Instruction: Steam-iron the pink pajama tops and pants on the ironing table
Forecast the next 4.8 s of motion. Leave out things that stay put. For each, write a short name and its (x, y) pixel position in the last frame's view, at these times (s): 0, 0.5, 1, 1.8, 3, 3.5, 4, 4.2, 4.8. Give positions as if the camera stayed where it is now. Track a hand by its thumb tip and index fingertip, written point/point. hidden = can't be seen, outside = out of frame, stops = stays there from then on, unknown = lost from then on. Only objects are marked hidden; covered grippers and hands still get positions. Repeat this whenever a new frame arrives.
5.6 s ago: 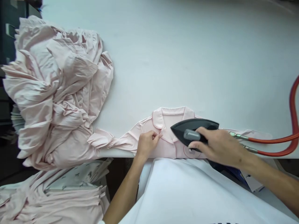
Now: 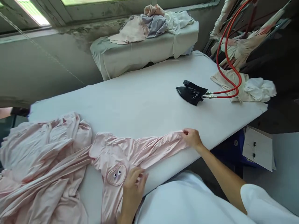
black steam iron with red hoses: (192, 93) (192, 93) (192, 93) (192, 93) (192, 93) (192, 93) (192, 93) (192, 93) (183, 128)
pink pajama top: (122, 163) (130, 160) (133, 158) (133, 146) (133, 171) (105, 193) (135, 163) (135, 159) (134, 169)
left hand: (147, 175)/(146, 173) (158, 169)/(156, 169) (160, 166)/(157, 165) (165, 117)/(165, 119) (108, 199)/(110, 194) unknown
right hand: (181, 132)/(183, 134) (183, 140)/(183, 140) (173, 128)/(176, 128) (188, 119)/(190, 119) (195, 133)/(195, 137) (162, 133)/(157, 137) (189, 131)/(180, 128) (180, 126)/(174, 122) (181, 127)/(188, 124)

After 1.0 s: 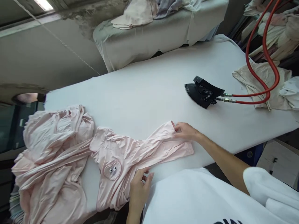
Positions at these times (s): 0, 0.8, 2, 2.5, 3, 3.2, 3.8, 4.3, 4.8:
black steam iron with red hoses: (203, 93) (203, 93) (203, 93) (203, 93) (203, 93) (203, 93) (185, 133) (155, 149) (214, 126)
pink pajama top: (124, 162) (122, 153) (122, 175) (95, 191) (126, 166) (126, 164) (126, 170) (117, 176) (122, 179)
left hand: (151, 173)/(149, 170) (163, 122)/(164, 125) (99, 194)/(102, 189) unknown
right hand: (172, 134)/(176, 134) (191, 128)/(193, 127) (195, 147)/(195, 151) (159, 139)/(153, 141) (191, 139)/(180, 134) (180, 133)/(175, 127) (181, 136)/(190, 132) (143, 161)/(157, 155) (200, 122)/(213, 127)

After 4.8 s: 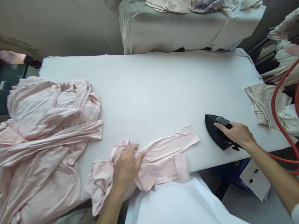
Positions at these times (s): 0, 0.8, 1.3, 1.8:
black steam iron with red hoses: (220, 131) (206, 118) (238, 112) (238, 112)
pink pajama top: (131, 169) (120, 178) (209, 175) (143, 95)
left hand: (142, 160)/(143, 158) (161, 171)/(160, 179) (134, 163)/(124, 169) (117, 141)/(107, 135)
right hand: (213, 124)/(223, 132) (193, 134)/(196, 125) unknown

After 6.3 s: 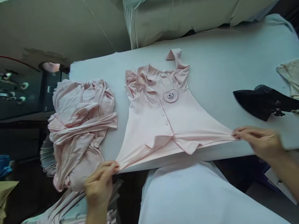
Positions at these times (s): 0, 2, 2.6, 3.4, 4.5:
black steam iron with red hoses: (259, 103) (259, 103) (259, 103) (259, 103) (182, 117)
pink pajama top: (163, 115) (158, 106) (164, 115) (165, 114) (164, 119)
left hand: (112, 165)/(115, 171) (117, 108)/(112, 105) (173, 159)/(174, 159) (168, 151)/(168, 153) (137, 161)/(137, 166)
right hand: (234, 132)/(234, 137) (203, 104)/(207, 102) (181, 157)/(179, 158) (200, 137)/(202, 124) (156, 122)/(171, 120)

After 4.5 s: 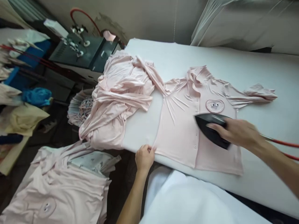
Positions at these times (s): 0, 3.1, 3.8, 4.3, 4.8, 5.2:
black steam iron with red hoses: (214, 129) outside stops
pink pajama top: (196, 121) (193, 149) (190, 146) (189, 146) (188, 146) (190, 143)
left hand: (153, 147)/(151, 152) (143, 115)/(138, 112) (181, 120)/(182, 119) (182, 112)/(177, 117) (178, 117)/(184, 120) (181, 115)/(188, 116)
right hand: (194, 121)/(208, 125) (278, 136)/(273, 138) (212, 131)/(210, 129) (215, 121)/(213, 130) (211, 127)/(205, 127) (211, 126)/(204, 120)

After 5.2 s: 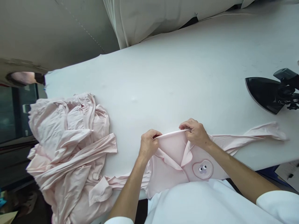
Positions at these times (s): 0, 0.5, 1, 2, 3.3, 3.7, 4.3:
black steam iron with red hoses: (269, 93) (269, 93) (269, 93) (269, 93) (269, 93) (266, 93) (187, 140)
pink pajama top: (178, 165) (178, 167) (176, 167) (187, 160) (184, 168) (184, 162) (174, 168)
left hand: (155, 142)/(163, 138) (146, 159)/(141, 158) (149, 152)/(149, 157) (198, 133)/(195, 130) (173, 164)/(173, 163) (174, 127)/(166, 124) (163, 134)/(161, 134)
right hand: (189, 133)/(180, 130) (174, 138)/(176, 127) (157, 143)/(160, 132) (209, 126)/(210, 127) (234, 131)/(236, 126) (275, 76)/(288, 87) (186, 141)/(194, 145)

